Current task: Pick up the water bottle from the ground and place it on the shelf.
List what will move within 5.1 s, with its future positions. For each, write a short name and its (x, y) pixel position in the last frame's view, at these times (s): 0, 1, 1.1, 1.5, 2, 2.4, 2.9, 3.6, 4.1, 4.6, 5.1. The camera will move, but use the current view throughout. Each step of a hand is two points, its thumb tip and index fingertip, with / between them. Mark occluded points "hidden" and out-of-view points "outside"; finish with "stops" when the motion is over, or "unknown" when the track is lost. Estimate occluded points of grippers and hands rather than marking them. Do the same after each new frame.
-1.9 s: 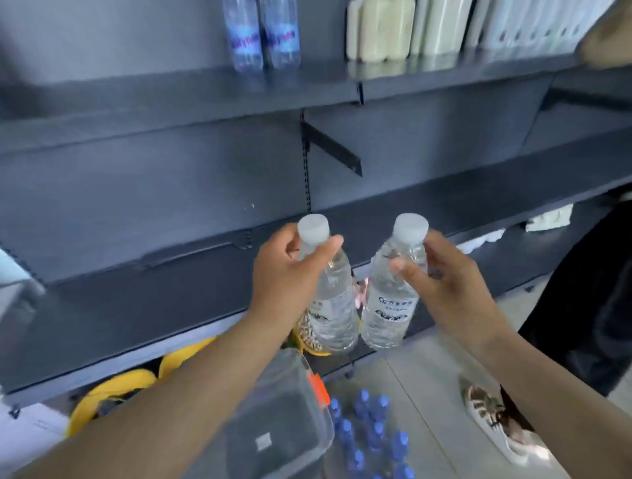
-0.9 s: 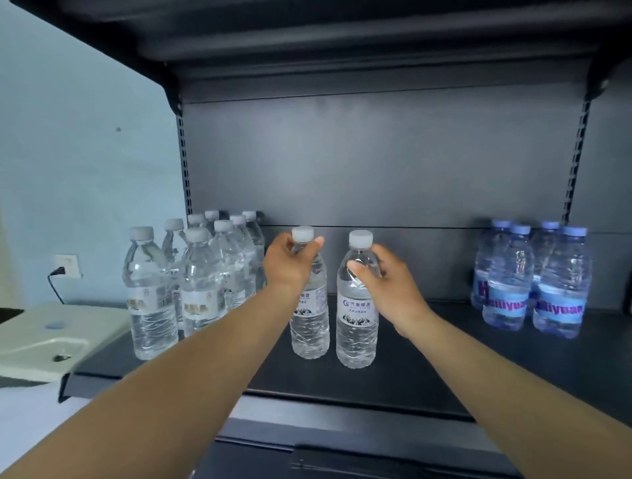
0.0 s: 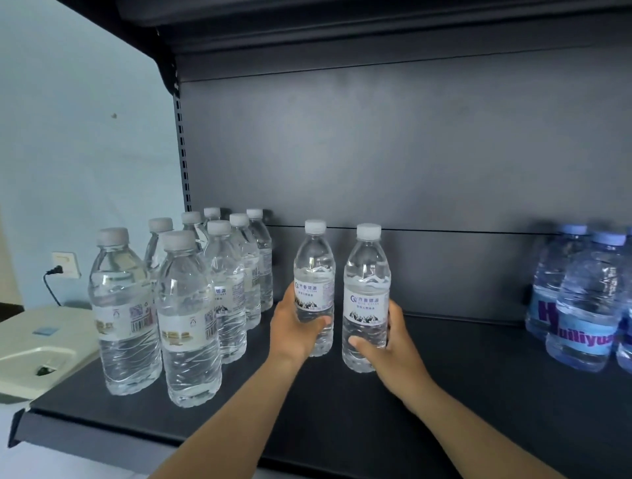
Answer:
clear water bottle with white cap: (314, 289) (302, 263) stops
clear water bottle with white cap: (366, 299) (343, 265) stops
left hand: (332, 319)/(314, 281) (311, 291)/(294, 264) (311, 290)/(295, 264) (310, 291)/(294, 263) (325, 317)/(301, 280) (376, 403)/(351, 328) outside unknown
right hand: (352, 340)/(371, 297) (329, 295)/(347, 267) (331, 295)/(347, 268) (331, 295)/(350, 270) (368, 318)/(382, 287) (467, 431)/(480, 361) unknown

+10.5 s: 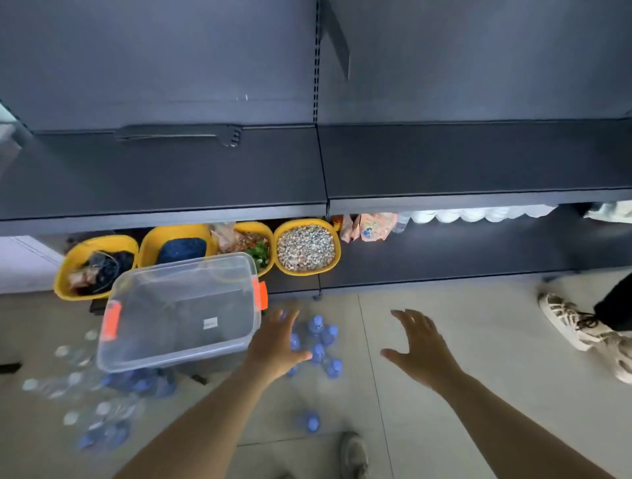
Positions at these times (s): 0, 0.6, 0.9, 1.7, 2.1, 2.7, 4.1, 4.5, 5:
blue water bottle with pink lettering: (317, 353) (317, 353) (317, 353) (317, 352) (321, 325) (303, 162) outside outside outside
blue water bottle with pink lettering: (333, 367) (333, 367) (333, 367) (340, 363) (353, 329) (392, 162) outside outside outside
left hand: (313, 352)/(296, 306) (320, 373)/(300, 357) (327, 361)/(310, 349) (324, 358)/(316, 346) (332, 331)/(323, 319) (319, 159)/(309, 124) outside outside outside
right hand: (380, 345)/(393, 306) (353, 387)/(364, 367) (338, 384)/(349, 364) (337, 370)/(339, 355) (352, 334)/(357, 321) (393, 147)/(403, 120) outside outside outside

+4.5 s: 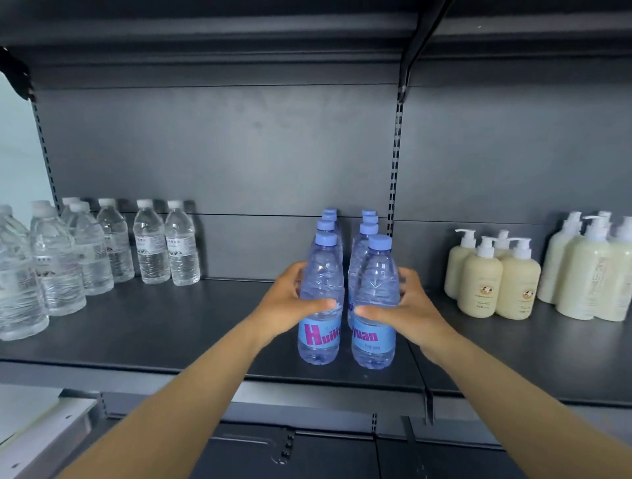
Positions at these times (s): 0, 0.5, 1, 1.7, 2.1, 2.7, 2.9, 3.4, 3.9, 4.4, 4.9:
left hand: (334, 307)/(325, 273) (332, 347)/(313, 307) (329, 343)/(314, 304) (319, 456)/(308, 372) outside unknown
right hand: (358, 312)/(380, 275) (355, 348)/(377, 312) (361, 344)/(372, 313) (396, 477)/(412, 403) outside outside outside outside outside outside outside

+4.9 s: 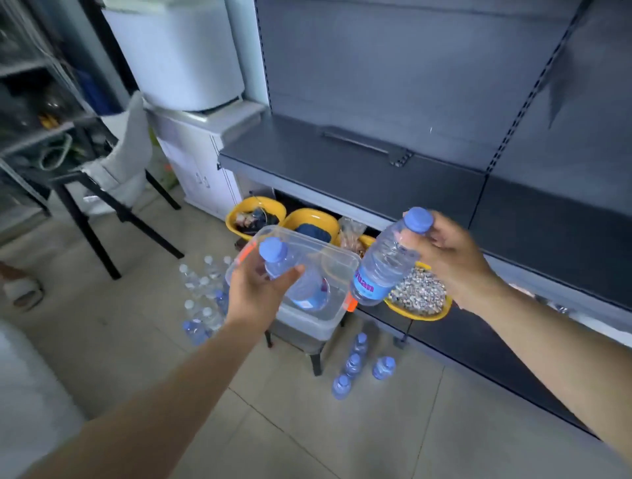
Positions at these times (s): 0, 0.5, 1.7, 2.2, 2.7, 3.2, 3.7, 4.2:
blue water bottle with pink lettering: (295, 277) outside outside outside outside outside outside outside
blue water bottle with pink lettering: (389, 259) outside outside outside outside outside outside outside
left hand: (301, 265)/(290, 249) outside outside outside outside outside outside outside

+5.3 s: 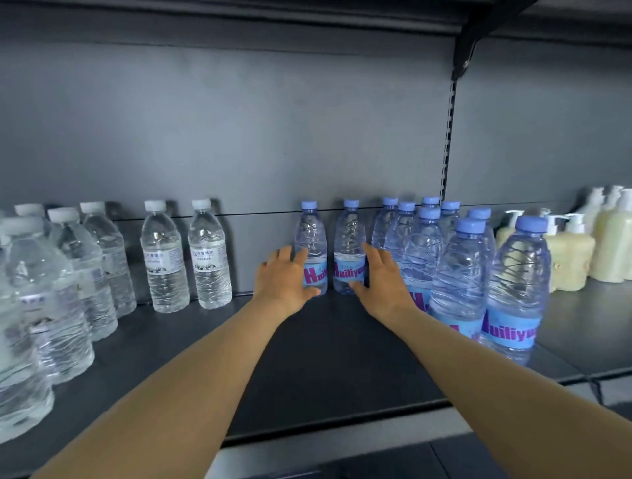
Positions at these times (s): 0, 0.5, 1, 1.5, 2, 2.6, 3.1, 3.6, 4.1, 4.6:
left hand: (319, 286)/(305, 244) (410, 373)/(366, 296) outside outside outside outside outside outside outside unknown
right hand: (352, 280)/(364, 242) (457, 379)/(441, 307) outside outside outside outside outside outside outside unknown

